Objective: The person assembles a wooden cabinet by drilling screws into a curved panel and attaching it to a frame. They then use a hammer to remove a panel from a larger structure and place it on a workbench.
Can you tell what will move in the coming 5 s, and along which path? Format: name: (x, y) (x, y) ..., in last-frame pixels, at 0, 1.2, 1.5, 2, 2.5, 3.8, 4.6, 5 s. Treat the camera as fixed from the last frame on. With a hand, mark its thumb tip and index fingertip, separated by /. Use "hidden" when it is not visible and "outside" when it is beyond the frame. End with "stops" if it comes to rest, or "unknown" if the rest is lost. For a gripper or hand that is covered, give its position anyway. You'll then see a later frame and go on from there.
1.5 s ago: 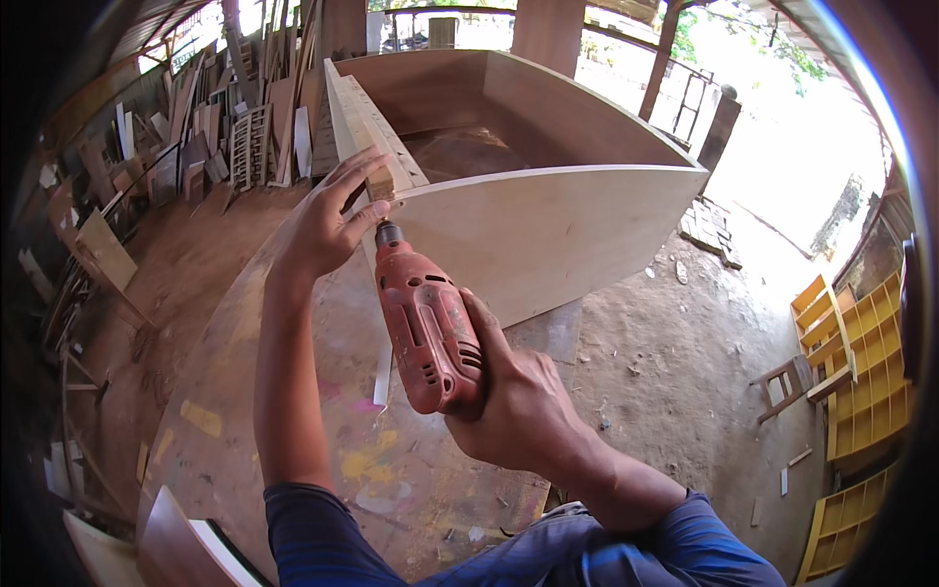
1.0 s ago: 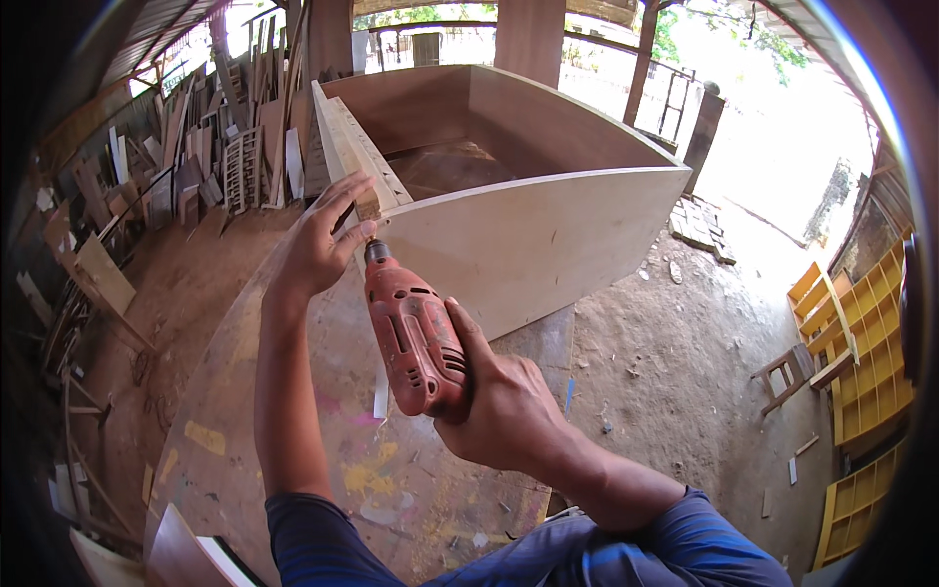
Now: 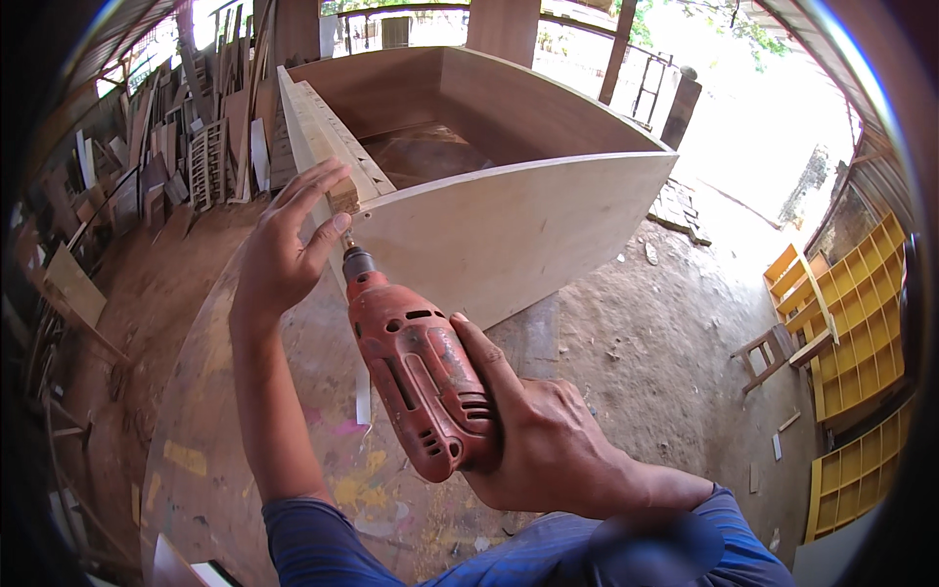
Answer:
red electric drill: (415, 374) (422, 377) (412, 383) (405, 385) (407, 395) (413, 406) (410, 409) (418, 421)
left hand: (337, 216)/(341, 170) (442, 396)/(401, 352) (429, 406)/(390, 353) (429, 408)/(382, 353) (432, 419)/(381, 363) (426, 427)/(394, 381) (431, 431)/(391, 385) (435, 441)/(400, 394)
right hand: (473, 450)/(479, 324) (460, 431)/(454, 343) (452, 447)/(446, 347) (440, 464)/(438, 356) (439, 473)/(441, 366) (449, 462)/(437, 376) (435, 475)/(441, 386) (452, 476)/(443, 390)

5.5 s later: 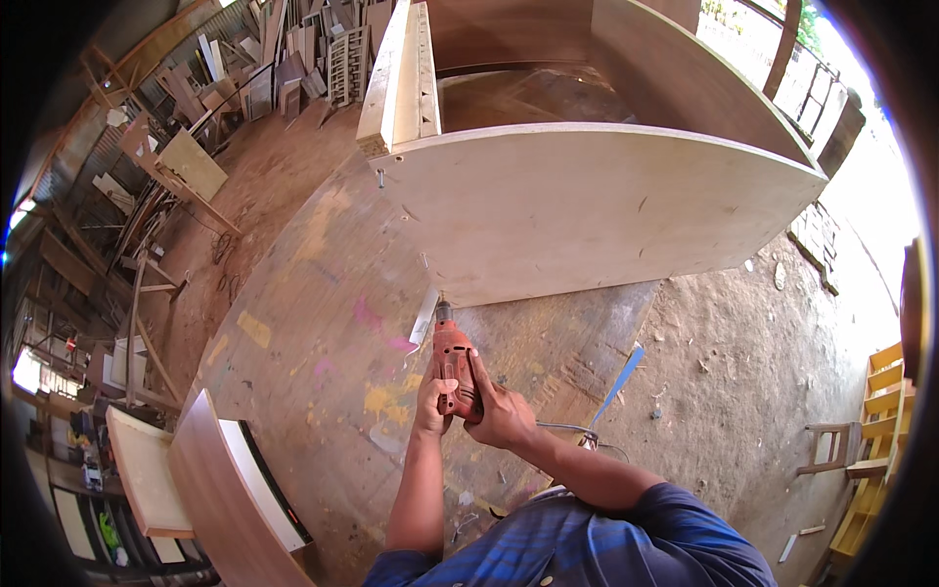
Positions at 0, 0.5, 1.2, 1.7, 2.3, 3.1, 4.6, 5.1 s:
left hand: (451, 385)/(454, 345) (453, 386)/(451, 339) (458, 378)/(450, 335) (457, 377)/(452, 335) (453, 373)/(450, 332) (455, 383)/(460, 345) (461, 350)/(459, 344) (463, 350)/(458, 342)
right hand: (473, 421)/(481, 349) (468, 413)/(481, 349) (464, 410)/(484, 351) (466, 412)/(484, 352) (458, 412)/(481, 351) (475, 422)/(479, 360) (484, 406)/(474, 354) (491, 401)/(476, 354)

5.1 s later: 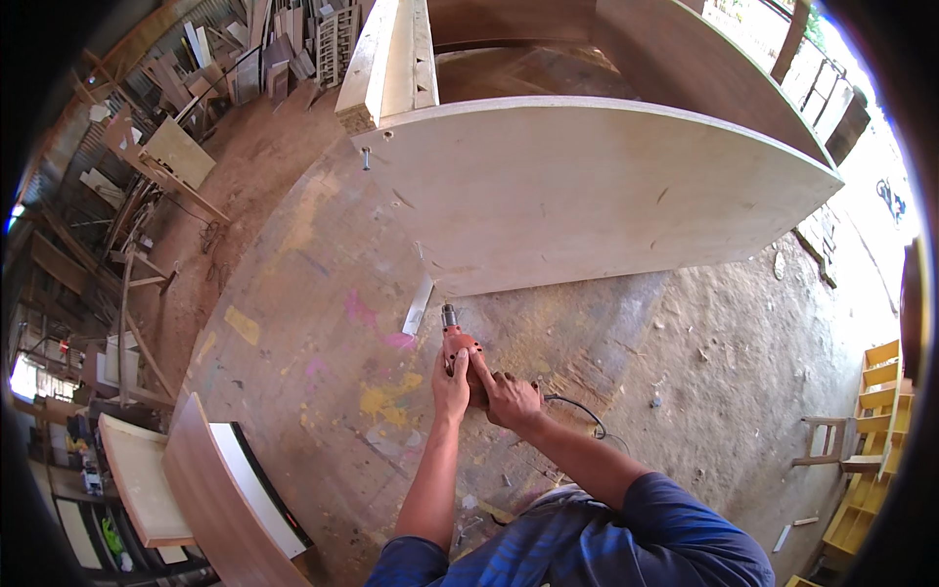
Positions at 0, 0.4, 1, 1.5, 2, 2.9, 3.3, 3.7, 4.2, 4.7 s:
red electric drill: (464, 360) (458, 360) (460, 359) (460, 360) (459, 361) (460, 370) (461, 384) (460, 422) (468, 420) (468, 420)
left hand: (463, 349)/(457, 339) (459, 346)/(454, 342) (464, 344)/(459, 342) (463, 345)/(458, 342) (463, 347)/(457, 343) (462, 357)/(455, 352) (459, 370)/(454, 367) (437, 374)/(424, 369) (369, 76)/(349, 53) (368, 87)/(359, 72)
right hand: (493, 400)/(477, 352) (488, 409)/(474, 350) (485, 408)/(477, 347) (483, 410)/(477, 346) (483, 412)/(478, 349) (485, 417)/(478, 359) (488, 430)/(476, 374) (497, 454)/(466, 408) (539, 128)/(575, 76) (532, 140)/(582, 116)

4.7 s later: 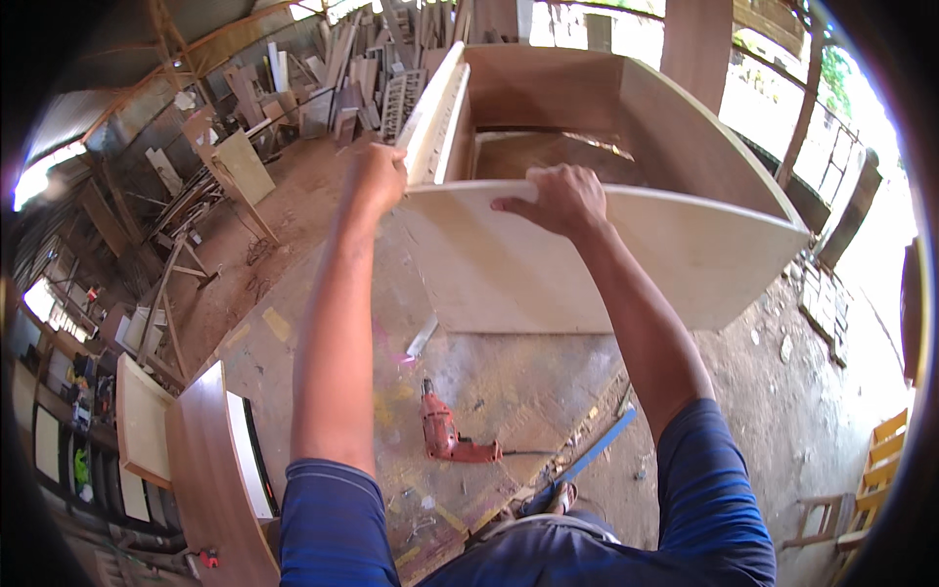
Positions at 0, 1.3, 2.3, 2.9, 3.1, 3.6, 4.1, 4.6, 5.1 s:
left hand: (407, 162)/(404, 150) (436, 240)/(424, 229) (437, 246)/(435, 239) (432, 306)/(428, 298) (433, 283)/(426, 284) (404, 265)/(385, 263) (365, 277)/(378, 298) (411, 461)/(410, 460) (414, 379)/(412, 373)
right hand: (496, 207)/(542, 193) (535, 200)/(583, 190) (553, 201)/(587, 192) (514, 207)/(566, 197) (506, 208)/(557, 197) (512, 218)/(537, 199) (525, 234)/(520, 179) (486, 344)/(478, 342) (463, 353)/(460, 349)

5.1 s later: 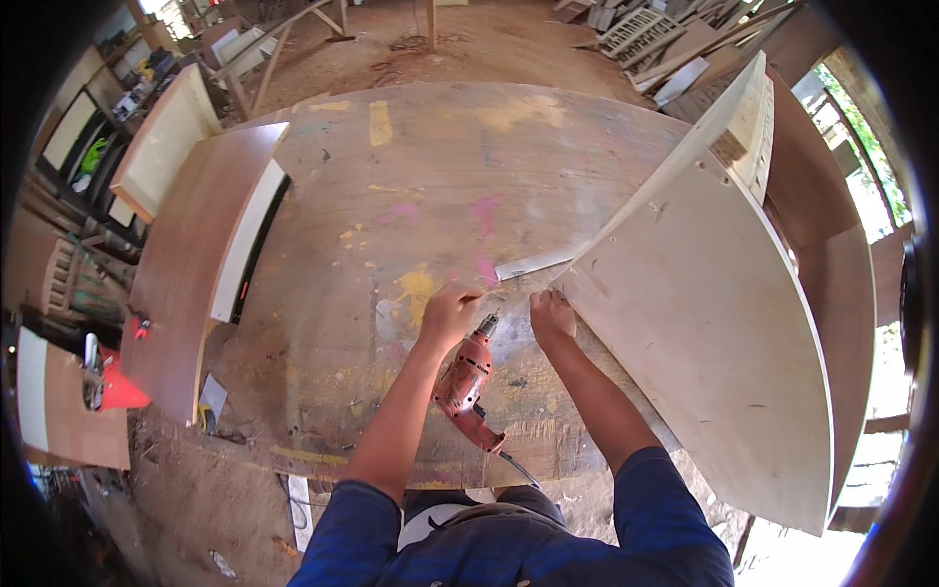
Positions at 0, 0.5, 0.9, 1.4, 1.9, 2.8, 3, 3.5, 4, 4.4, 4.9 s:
handful of screws: hidden hidden hidden (464, 310) (443, 301) (399, 353) (413, 355) (583, 460) (619, 558) outside outside
left hand: (477, 301)/(480, 292) (490, 302)/(495, 299) (471, 303)/(474, 297) (465, 314)/(467, 304) (450, 299)/(457, 296) (395, 332)/(410, 333) (411, 328)/(429, 329) (598, 438)/(596, 448) outside/(703, 584) outside outside
right hand: (538, 308)/(538, 301) (518, 285)/(521, 273) (526, 282)/(524, 273) (520, 275)/(516, 264) (484, 293)/(488, 277) (411, 337)/(419, 327) (421, 350)/(433, 333) (637, 461)/(622, 444) (695, 563)/(700, 541) (703, 584)/(704, 575) outside

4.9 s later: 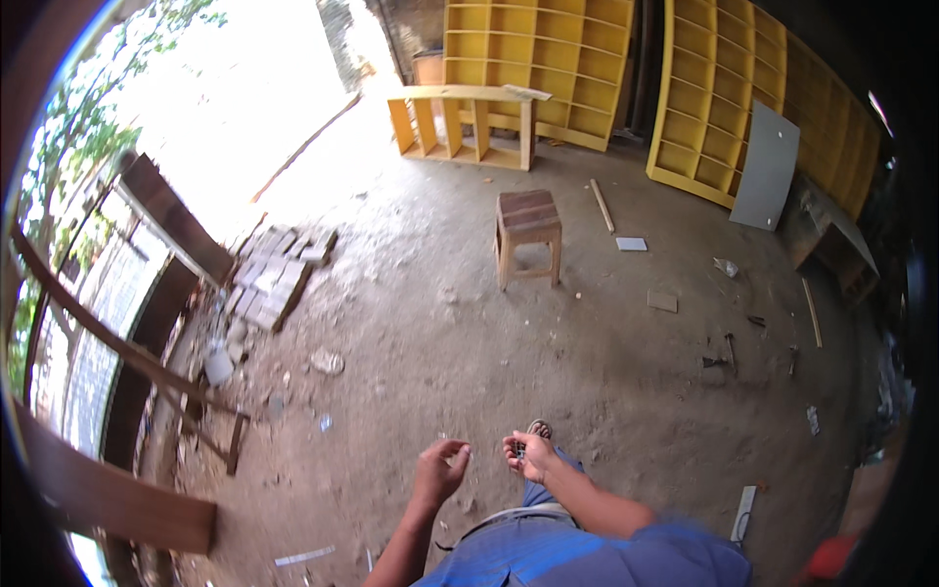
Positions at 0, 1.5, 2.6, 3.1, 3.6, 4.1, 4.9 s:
left hand: (468, 449)/(465, 447) (439, 164)/(448, 166) (505, 121)/(504, 124) (523, 118)/(517, 119) (494, 165)/(503, 170) (462, 212)/(473, 217) (409, 301)/(419, 305)
right hand: (513, 429)/(505, 439) (446, 114)/(446, 119) (517, 101)/(518, 105) (494, 106)/(494, 112) (416, 131)/(417, 136) (345, 176)/(346, 181) (248, 227)/(267, 241)

